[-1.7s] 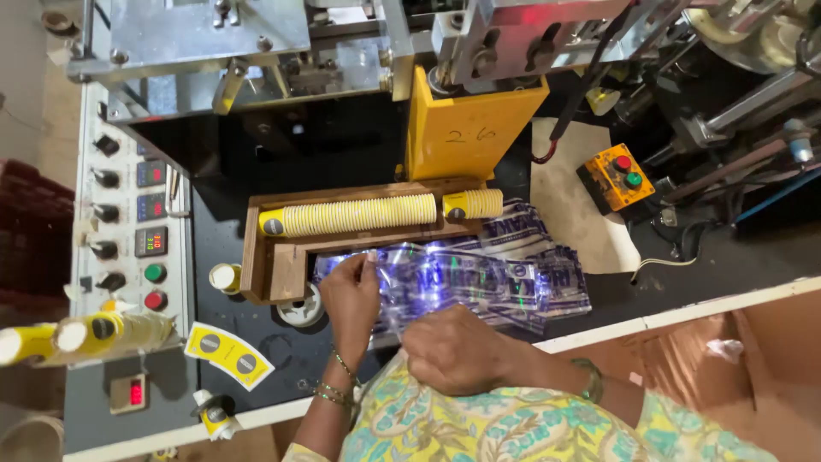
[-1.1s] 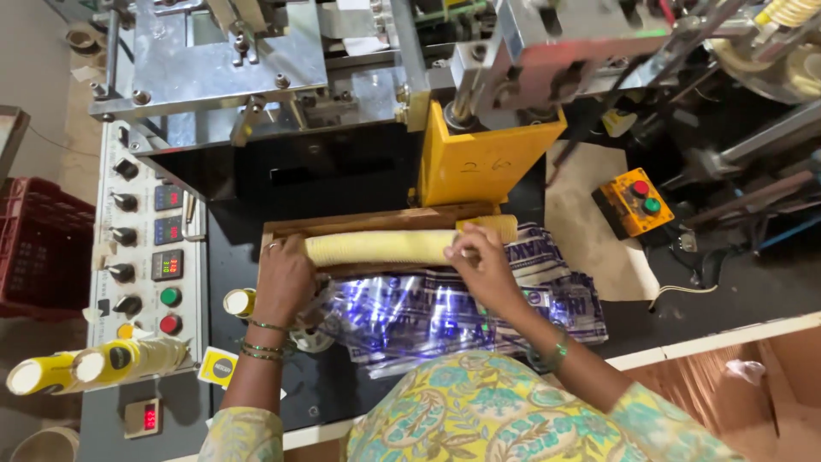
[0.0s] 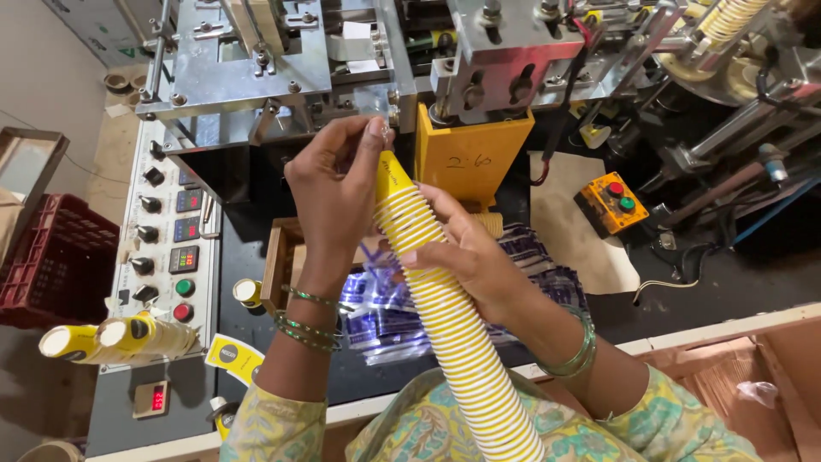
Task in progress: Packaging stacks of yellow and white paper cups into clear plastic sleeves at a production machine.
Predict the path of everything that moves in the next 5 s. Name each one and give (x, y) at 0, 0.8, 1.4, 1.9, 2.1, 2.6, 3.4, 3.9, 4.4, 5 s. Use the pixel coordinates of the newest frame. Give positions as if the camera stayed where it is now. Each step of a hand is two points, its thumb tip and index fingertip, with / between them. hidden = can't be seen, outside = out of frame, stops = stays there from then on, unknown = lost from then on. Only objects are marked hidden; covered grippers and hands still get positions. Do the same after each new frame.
long stack of yellow paper cups: (452, 314) (473, 340) (433, 274) (495, 318) (497, 320) (648, 376) (527, 326) (514, 336) (514, 346) (504, 388)
clear plastic sleeve with blue print: (380, 237) (464, 335) (419, 269) (502, 315) (500, 319) (633, 354) (506, 315) (497, 317) (502, 330) (502, 381)
left hand: (377, 120)/(377, 116) (483, 447)/(488, 434) (526, 296)/(523, 288) (515, 357)/(509, 289) (512, 321)/(510, 256) (446, 272)/(459, 259) (492, 331)/(486, 306) (484, 300)/(476, 277) (500, 318)/(494, 301) (513, 350)/(518, 333)
right hand: (407, 258)/(397, 196) (551, 416)/(544, 411) (525, 318)/(510, 273) (525, 320)/(533, 333) (532, 339)/(537, 353) (491, 277)/(482, 272) (525, 281)/(521, 273) (513, 303)/(501, 277) (514, 305)/(514, 294) (702, 193)/(701, 194)

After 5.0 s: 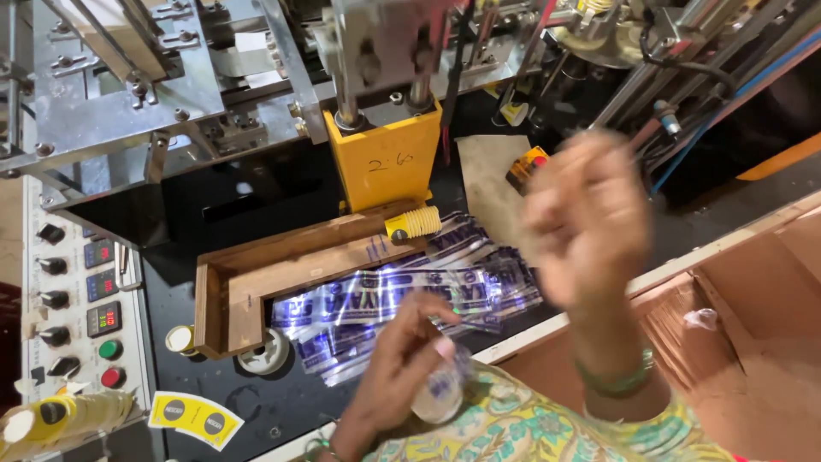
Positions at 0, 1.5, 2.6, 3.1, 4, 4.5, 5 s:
long stack of yellow paper cups: hidden hidden outside outside (454, 166) (361, 310) (429, 324)
left hand: (448, 345)/(453, 326) (277, 444)/(268, 445) unknown
right hand: (577, 163)/(578, 164) (446, 262)/(440, 257) outside outside (476, 331)/(466, 235) (425, 450)/(392, 318) (480, 163)/(448, 33)

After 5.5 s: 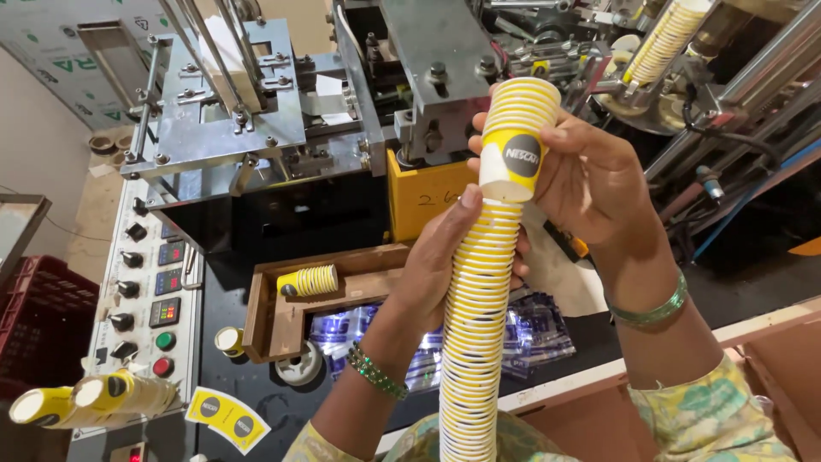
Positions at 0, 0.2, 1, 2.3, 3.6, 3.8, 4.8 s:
long stack of yellow paper cups: (477, 314) (462, 320) (468, 314) (461, 324) (540, 255) (628, 185) (375, 258)
partial stack of yellow paper cups: hidden hidden hidden hidden hidden (496, 376) (445, 316)
left hand: (464, 189)/(514, 212) (437, 191)/(496, 196) (472, 194)/(515, 197) (441, 210)/(490, 199) (498, 362)/(523, 330) (487, 424)/(515, 337) (422, 279)/(424, 247)
right hand: (554, 128)/(501, 93) (573, 130)/(526, 82) (563, 135)/(526, 85) (538, 159)/(534, 108) (541, 317)/(536, 161) (641, 220)/(638, 135) (498, 367)/(486, 311)

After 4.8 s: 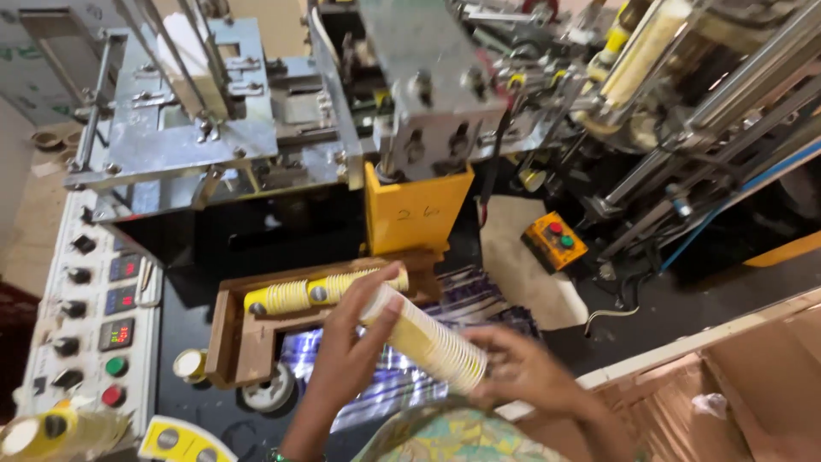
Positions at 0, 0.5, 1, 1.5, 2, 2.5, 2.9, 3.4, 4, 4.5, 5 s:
partial stack of yellow paper cups: (426, 340) (442, 365) (453, 391) (443, 405) (446, 395) (442, 395) (445, 402) (439, 422) (427, 386) (408, 348) (404, 353)
small stack of yellow paper cups: hidden hidden (550, 279) (472, 344) (510, 296) (513, 291) (527, 284) (497, 318) (412, 278) (397, 276) (397, 276)
left hand: (403, 305)/(405, 271) (430, 364)/(453, 343) (440, 401)/(464, 362) (435, 393)/(461, 363) (436, 386)/(462, 361) (434, 384)/(462, 363) (437, 393)/(461, 372) (431, 404)/(457, 386) (426, 405)/(433, 362) (405, 376)/(406, 335) (409, 377)/(393, 338)
right hand: (480, 391)/(467, 331) (464, 333)/(454, 287) (549, 327)/(554, 238) (477, 379)/(481, 287) (499, 318)/(532, 228) (478, 344)/(518, 236) (499, 327)/(537, 246) (490, 354)/(510, 254) (442, 288)/(419, 261) (433, 340)/(428, 282) (459, 316)/(476, 262)

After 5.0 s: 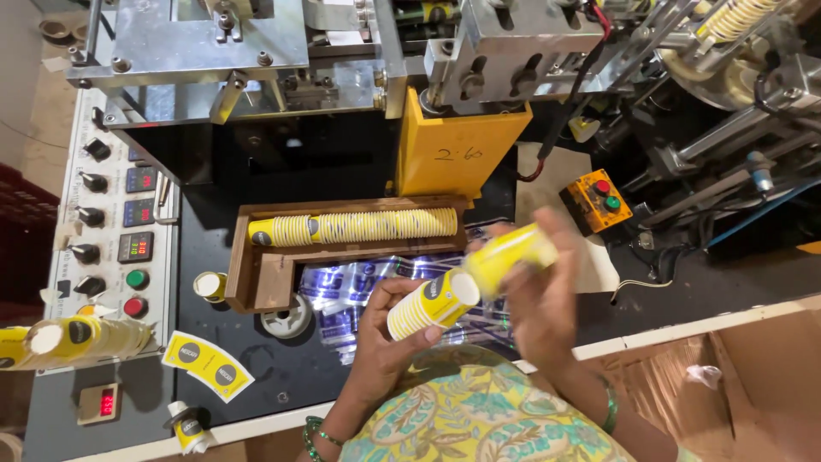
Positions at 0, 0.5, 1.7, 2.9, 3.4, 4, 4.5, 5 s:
partial stack of yellow paper cups: (432, 305) (433, 304) (435, 305) (432, 311) (420, 315) (420, 332) (421, 315) (431, 315)
yellow paper cup: hidden hidden hidden hidden (507, 283) (462, 261) stops
left hand: (436, 331)/(420, 288) (436, 328)/(426, 284) (430, 332)/(435, 269) (431, 330)/(436, 272) (422, 332)/(432, 282) (410, 342)/(442, 298) (417, 322)/(433, 284) (398, 306)/(431, 268)
right hand: (504, 276)/(528, 218) (483, 287)/(521, 229) (489, 310)/(523, 234) (492, 363)/(498, 331) (539, 358)/(513, 292) (537, 340)/(508, 285) (498, 318)/(491, 273) (471, 298)/(497, 242)

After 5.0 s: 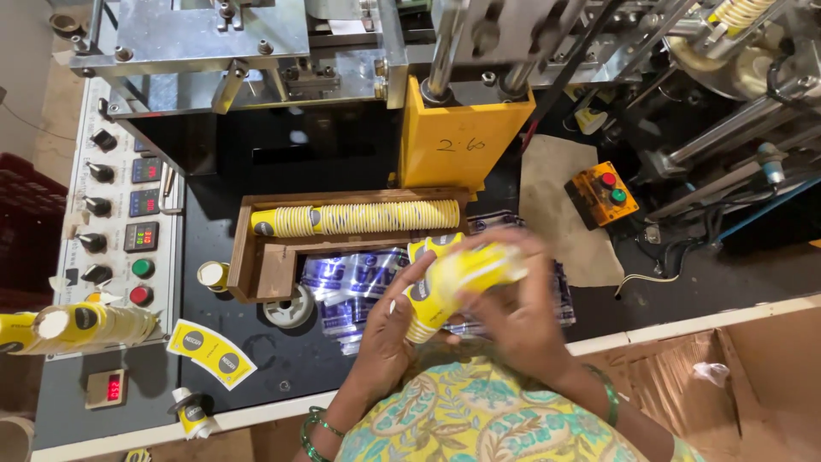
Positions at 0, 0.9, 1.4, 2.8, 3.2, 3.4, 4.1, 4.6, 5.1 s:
partial stack of yellow paper cups: (430, 305) (476, 283) (460, 291) (550, 245) (526, 234) (489, 218) (461, 218) stops
yellow paper cup: (423, 250) hidden hidden (412, 250) (397, 255) (386, 264) (392, 274) (364, 284) (317, 346)
yellow paper cup: (448, 244) (448, 244) (448, 244) (450, 280) (435, 278) (425, 276) (394, 271) (433, 278) (359, 355)
left hand: (397, 296)/(432, 259) (388, 295)/(437, 254) (404, 290)/(431, 250) (428, 304)/(389, 246) (398, 294)/(374, 249) (375, 287)/(362, 255) (373, 287)/(373, 265) (360, 318)/(353, 304) (319, 380)/(308, 368)
right hand: (470, 289)/(496, 233) (465, 311)/(531, 214) (445, 320)/(510, 219) (513, 272)/(613, 193) (495, 260)/(523, 207) (506, 234)/(500, 201) (431, 295)/(428, 247) (485, 252)/(464, 236) (445, 284)/(417, 270)

